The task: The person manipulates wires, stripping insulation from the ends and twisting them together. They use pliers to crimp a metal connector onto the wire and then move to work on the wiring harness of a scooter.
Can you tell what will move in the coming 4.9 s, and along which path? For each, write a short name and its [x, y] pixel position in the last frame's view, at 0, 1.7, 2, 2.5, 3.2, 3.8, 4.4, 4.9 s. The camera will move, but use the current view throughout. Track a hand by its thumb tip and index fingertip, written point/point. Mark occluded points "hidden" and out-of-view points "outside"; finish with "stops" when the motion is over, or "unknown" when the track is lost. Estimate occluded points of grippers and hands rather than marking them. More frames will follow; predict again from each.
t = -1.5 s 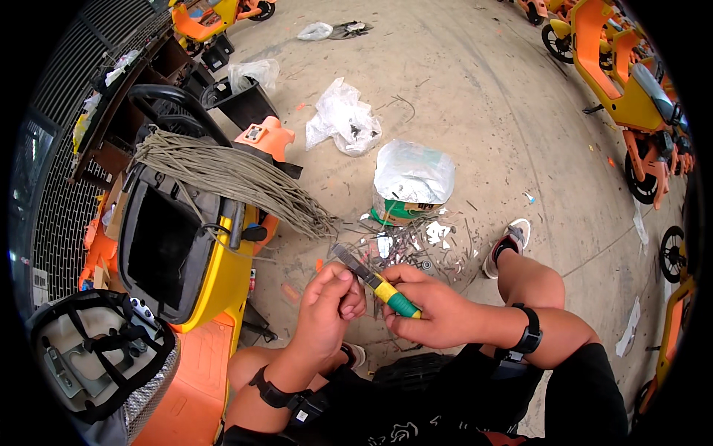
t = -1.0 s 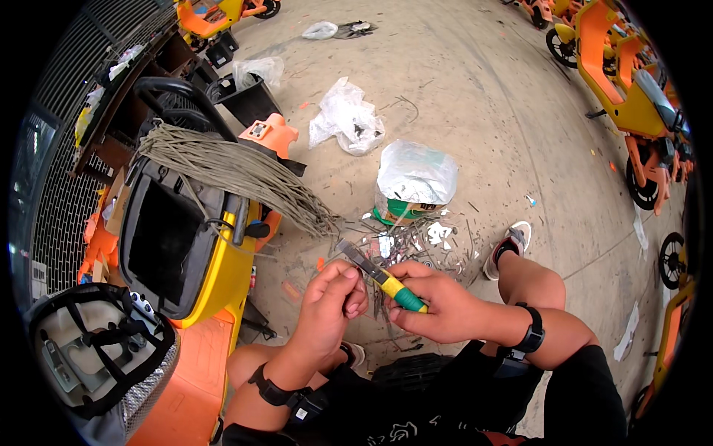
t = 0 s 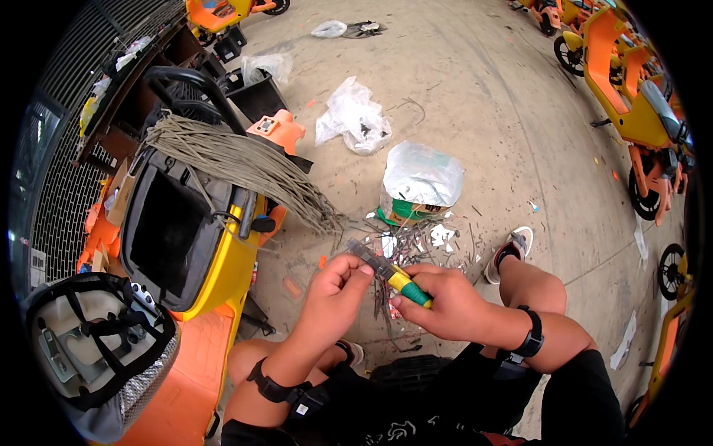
green and yellow pliers: [393, 277] [412, 276] [425, 288] [421, 299] [403, 334] stops
thin wire piece: [374, 274] [354, 251] [334, 227] [356, 232] [381, 269] [402, 300] [420, 329] [413, 340]
left hand: [366, 268]/[369, 277] [342, 241]/[350, 244] [323, 224]/[333, 224] [352, 236]/[360, 234] [375, 263]/[376, 262] [397, 308]/[392, 306] [414, 335]/[408, 333] [402, 347]/[395, 346]
right hand: [398, 306]/[413, 299] [415, 284]/[409, 289] [416, 292]/[426, 300] [419, 317]/[433, 314] [401, 308]/[406, 293] [412, 303]/[412, 299] [433, 334]/[433, 325] [435, 344]/[434, 337]

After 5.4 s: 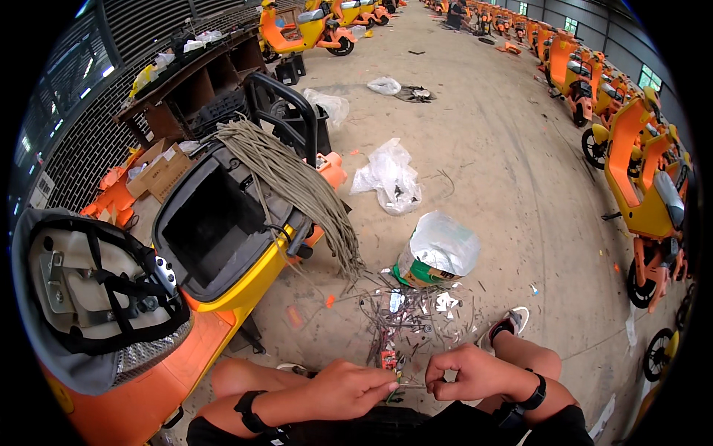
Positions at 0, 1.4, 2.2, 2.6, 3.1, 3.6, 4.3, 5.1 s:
thin wire piece: [405, 386] [410, 386] [407, 396] [398, 396] [385, 397] [377, 376] [375, 355] [359, 344]
gray insulation sleeve: hidden hidden hidden [419, 394] [423, 394] [417, 381] [409, 357] [406, 337]
left hand: [394, 388]/[393, 385] [404, 391]/[396, 392] [398, 400]/[391, 403] [383, 400]/[383, 403] [366, 396]/[361, 406] [360, 381]/[362, 386] [364, 349]/[363, 348] [346, 350]/[340, 348]
right hand: [436, 393]/[433, 385] [426, 393]/[427, 388] [434, 399]/[431, 393] [439, 398]/[434, 395] [445, 400]/[441, 397] [445, 393]/[434, 386] [435, 366]/[428, 364] [437, 344]/[431, 340]

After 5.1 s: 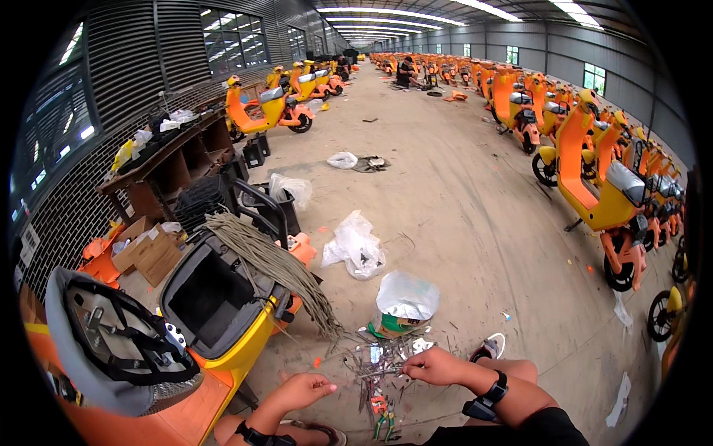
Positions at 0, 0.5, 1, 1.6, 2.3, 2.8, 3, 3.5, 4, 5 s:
thin wire piece: [343, 385] [333, 380] [291, 340] [292, 341] [324, 349] [368, 376] [374, 377] [379, 397] [373, 403] [381, 387]
left hand: [333, 390]/[328, 390] [333, 381]/[328, 387] [304, 348]/[314, 356] [317, 352]/[326, 362] [331, 350]/[340, 357] [372, 379]/[372, 387] [372, 377]/[374, 386] [368, 402]/[365, 410] [351, 413]/[354, 421] [363, 391]/[368, 397]
right hand: [408, 374]/[403, 372] [407, 366]/[406, 365] [434, 333]/[431, 337] [523, 172]/[506, 182] [466, 124]/[443, 120] [371, 389]/[357, 364] [386, 379]/[383, 375] [399, 398]/[396, 392] [418, 395]/[417, 390] [402, 389]/[397, 388]

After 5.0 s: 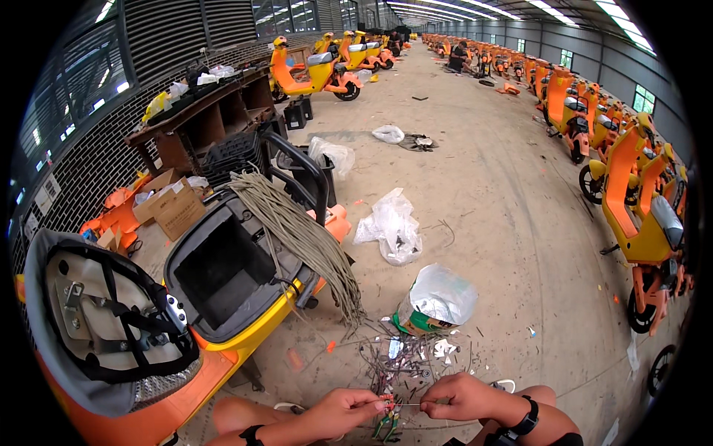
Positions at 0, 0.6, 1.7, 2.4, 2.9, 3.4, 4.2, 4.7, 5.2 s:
thin wire piece: [403, 405] [381, 372] [370, 388] [341, 346] [354, 352] [384, 372] [394, 389] [402, 404] [407, 412]
left hand: [384, 407]/[386, 413] [348, 373]/[352, 380] [334, 386]/[332, 392] [310, 345]/[314, 356] [335, 354]/[338, 364] [371, 372]/[374, 380] [386, 398]/[385, 395] [396, 414]/[395, 405] [389, 419]/[400, 411]
right hand: [426, 411]/[421, 407] [443, 378]/[436, 379] [447, 391]/[445, 394] [477, 344]/[471, 346] [470, 342]/[489, 310] [406, 379]/[405, 368] [405, 395]/[407, 386] [404, 407]/[403, 411] [409, 415]/[408, 423]

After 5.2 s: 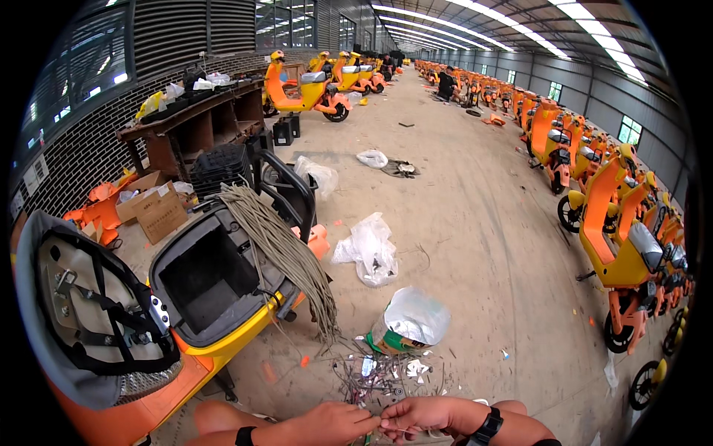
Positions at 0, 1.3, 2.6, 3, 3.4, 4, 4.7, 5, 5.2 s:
right hand: [384, 425]/[383, 434] [389, 424]/[385, 422] [382, 418]/[379, 419] [386, 420]/[383, 424] [386, 423]/[384, 417] [386, 421]/[383, 422] [385, 418]/[384, 419] [386, 421]/[385, 414] [389, 420]/[384, 424]

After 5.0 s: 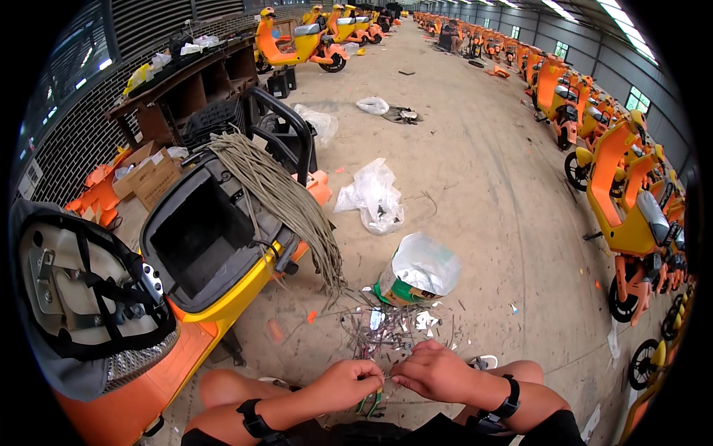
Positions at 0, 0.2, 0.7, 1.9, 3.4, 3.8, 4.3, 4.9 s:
thin wire piece: [388, 378] [393, 381] [396, 372] [409, 390] hidden hidden hidden hidden
left hand: [381, 382]/[381, 385] [383, 390]/[384, 382] [388, 383]/[387, 372] [390, 402]/[395, 395] [254, 368]/[245, 379] [412, 244]/[400, 251] [435, 114]/[432, 120] [537, 131]/[544, 131]
right hand: [398, 383]/[397, 374] [401, 382]/[396, 386] [404, 375]/[395, 376] [411, 384]/[408, 394] [593, 399]/[588, 407] [652, 291]/[652, 299] [558, 149]/[557, 154] [451, 102]/[452, 104]

